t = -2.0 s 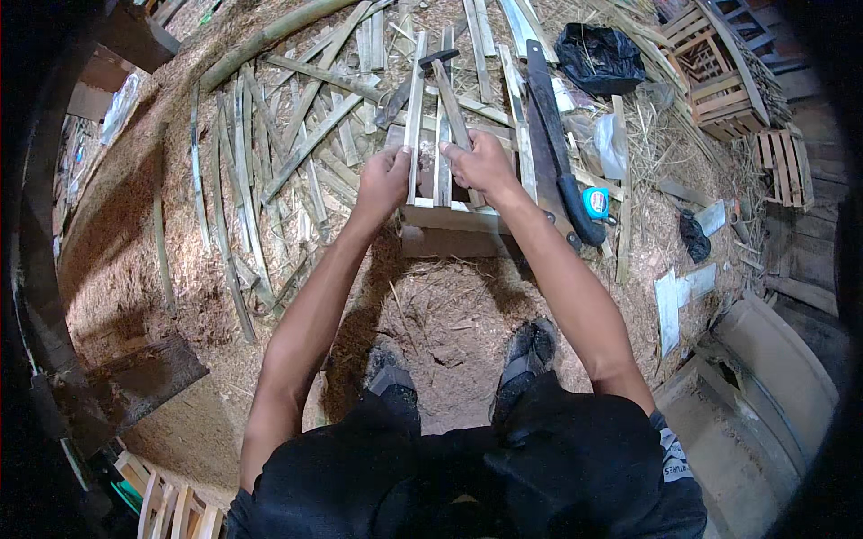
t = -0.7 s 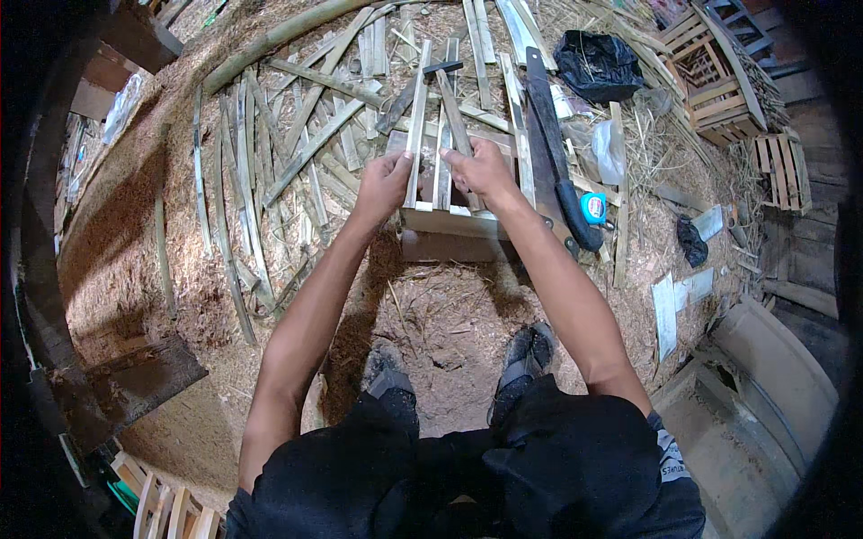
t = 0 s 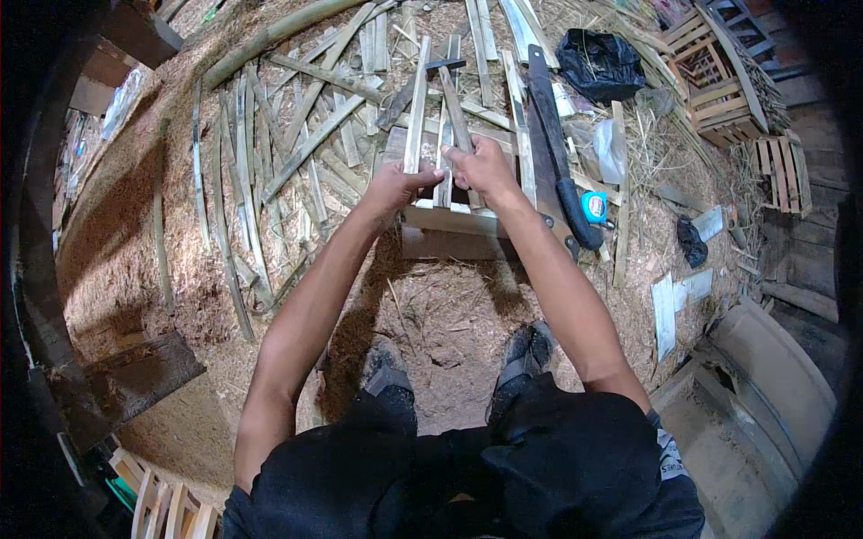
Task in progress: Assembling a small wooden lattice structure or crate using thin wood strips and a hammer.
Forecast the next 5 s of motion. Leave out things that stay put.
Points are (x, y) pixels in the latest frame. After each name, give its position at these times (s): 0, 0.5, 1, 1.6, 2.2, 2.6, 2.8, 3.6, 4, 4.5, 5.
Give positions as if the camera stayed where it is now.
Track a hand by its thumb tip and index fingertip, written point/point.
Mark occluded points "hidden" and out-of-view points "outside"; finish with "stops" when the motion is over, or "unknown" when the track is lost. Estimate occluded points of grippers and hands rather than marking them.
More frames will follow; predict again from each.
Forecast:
wooden-handled hammer: (456, 117) (462, 114) (504, 217) (494, 158) (474, 252) (475, 252) (476, 255) (487, 134) (481, 149) (483, 149) (494, 146)
left hand: (440, 174)/(438, 175) (445, 178)/(440, 177) (444, 176)/(438, 187) (441, 174)/(433, 185) (449, 182)/(442, 189) (448, 179)/(438, 188) (449, 178)/(438, 187) (445, 179)/(439, 186) (426, 167)/(416, 165) (443, 212)/(444, 191) (446, 208)/(443, 198)
right hand: (444, 148)/(449, 154) (457, 143)/(464, 147) (547, 275)/(544, 233) (546, 242)/(538, 200) (484, 342)/(502, 291) (486, 335)/(500, 290) (489, 333)/(502, 288) (463, 193)/(484, 189) (453, 198)/(466, 190) (453, 197)/(468, 188) (495, 209)/(503, 198)

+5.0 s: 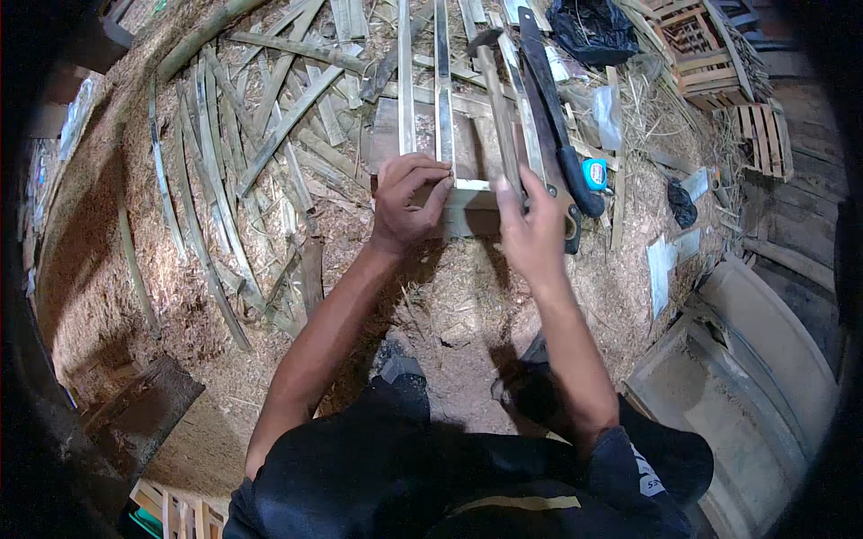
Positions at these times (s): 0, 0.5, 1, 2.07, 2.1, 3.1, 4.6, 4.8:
wooden-handled hammer: (500, 115) (491, 89) outside (501, 225) (499, 229) (508, 230) (483, 99) (485, 97)
left hand: (450, 183)/(446, 172) (444, 181)/(440, 174) (428, 189)/(426, 183) (446, 171)/(440, 169) (446, 170)/(441, 169) (448, 168)/(441, 167) (449, 179)/(440, 154) (448, 178)/(440, 155)
right hand: (507, 182)/(510, 169) (500, 178)/(503, 145) (571, 30)/(549, 47) (518, 313)/(523, 256) (519, 312)/(524, 256) (529, 311)/(540, 255) (454, 139)/(462, 142) (452, 136)/(465, 138)

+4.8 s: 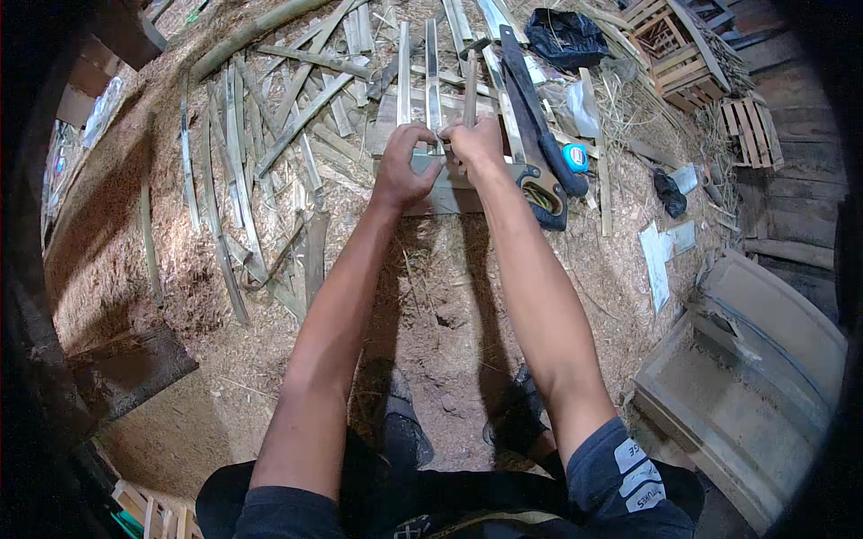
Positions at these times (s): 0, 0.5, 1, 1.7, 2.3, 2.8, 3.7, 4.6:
wooden-handled hammer: (469, 97) (471, 97) (472, 96) (478, 166) (482, 170) (483, 177) (456, 91) (467, 89)
left hand: (438, 161)/(431, 139) (441, 157)/(433, 145) (443, 147)/(433, 146) (440, 147)/(430, 147) (440, 147)/(430, 148) (439, 147)/(430, 149) (401, 118)/(401, 118) (432, 127)/(429, 132)
right hand: (442, 130)/(455, 134) (444, 129)/(456, 134) (460, 128)/(464, 135) (512, 240)/(511, 191) (518, 241)/(517, 191) (520, 237)/(517, 190) (437, 123)/(444, 125) (439, 128)/(449, 126)

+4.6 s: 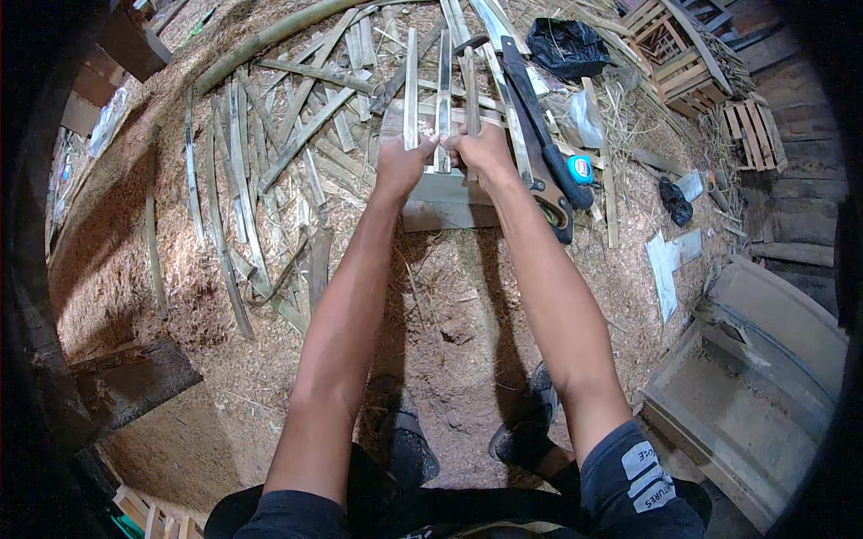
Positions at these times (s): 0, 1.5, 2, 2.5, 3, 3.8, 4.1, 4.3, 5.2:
wooden-handled hammer: (472, 101) (488, 200) (487, 200) (481, 198) (482, 192) (508, 167) (499, 179) stops
right hand: (445, 141)/(454, 139) (515, 278)/(515, 227) (519, 274)/(520, 219) (521, 272)/(518, 218) (526, 263)/(522, 212) (530, 269)/(530, 216) (528, 267)/(526, 214) (528, 272)/(522, 222) (524, 274)/(523, 221)

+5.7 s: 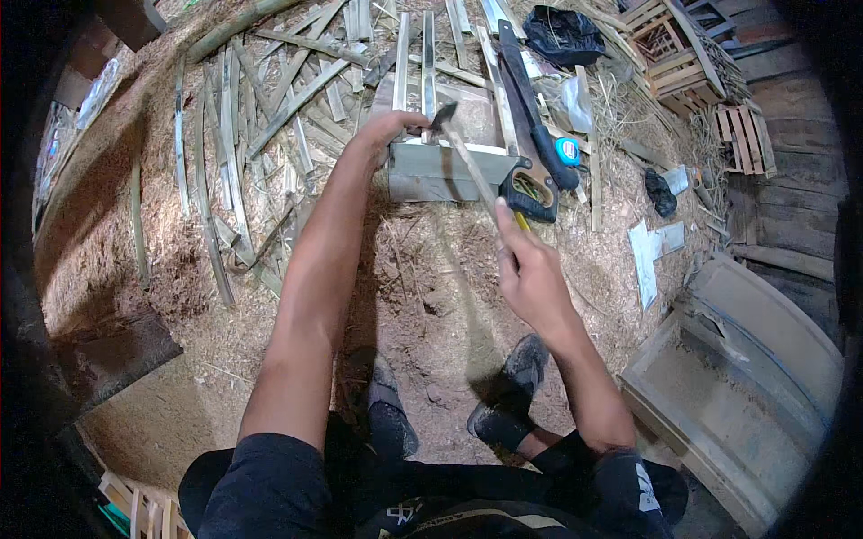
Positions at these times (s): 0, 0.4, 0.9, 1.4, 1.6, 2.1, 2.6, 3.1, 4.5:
wooden-handled hammer: (480, 179) (499, 152) (488, 169) (482, 180) (493, 137) (489, 95) (476, 113) (487, 90) (489, 208)
wooden frame with three thin slats: (446, 105) (454, 107) (454, 106) (450, 105) (437, 105) (459, 104) (448, 119) (458, 108) (455, 127)
left hand: (434, 121)/(432, 129) (439, 122)/(431, 131) (438, 123)/(432, 132) (437, 124)/(433, 131) (428, 115)/(429, 128) (423, 124)/(424, 142) (401, 162)/(411, 175) (414, 106)/(426, 144) (443, 169)/(431, 140)
right hand: (510, 244)/(510, 196) (511, 246)/(512, 195) (512, 244)/(513, 193) (509, 245)/(518, 197) (492, 198)/(501, 185) (458, 140)/(470, 139) (436, 169)/(452, 163) (454, 131)/(467, 130) (503, 264)/(508, 254)

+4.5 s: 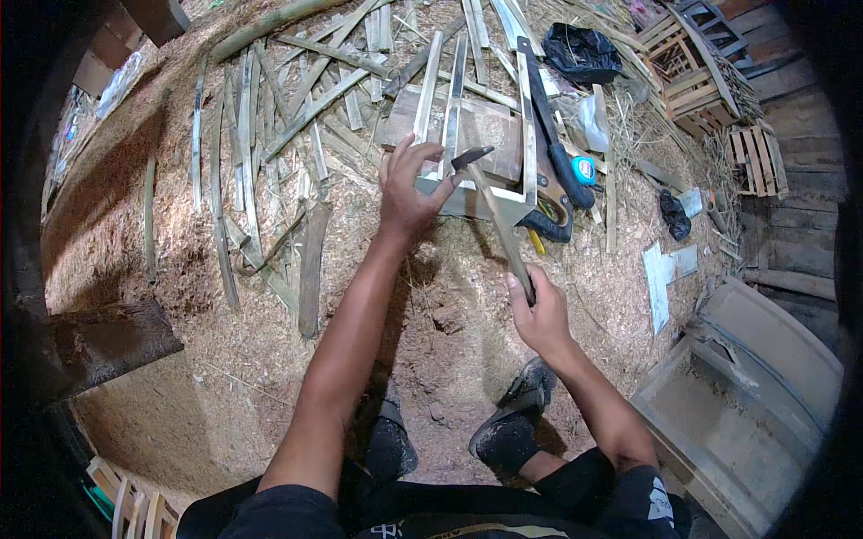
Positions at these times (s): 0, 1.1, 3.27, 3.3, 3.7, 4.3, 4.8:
wooden-handled hammer: (499, 222) (506, 208) (510, 211) (524, 197) (486, 225) (507, 212) (514, 210)
left hand: (453, 181)/(442, 151) (450, 158)/(439, 165) (448, 156)/(444, 159) (449, 156)/(445, 159) (449, 158)/(443, 161) (448, 147)/(443, 157) (441, 147)/(446, 156)
right hand: (511, 280)/(517, 271) (529, 281)/(534, 239) (532, 277)/(540, 237) (534, 277)/(543, 237) (525, 281)/(532, 240) (522, 273)/(529, 244) (512, 268)/(523, 246)

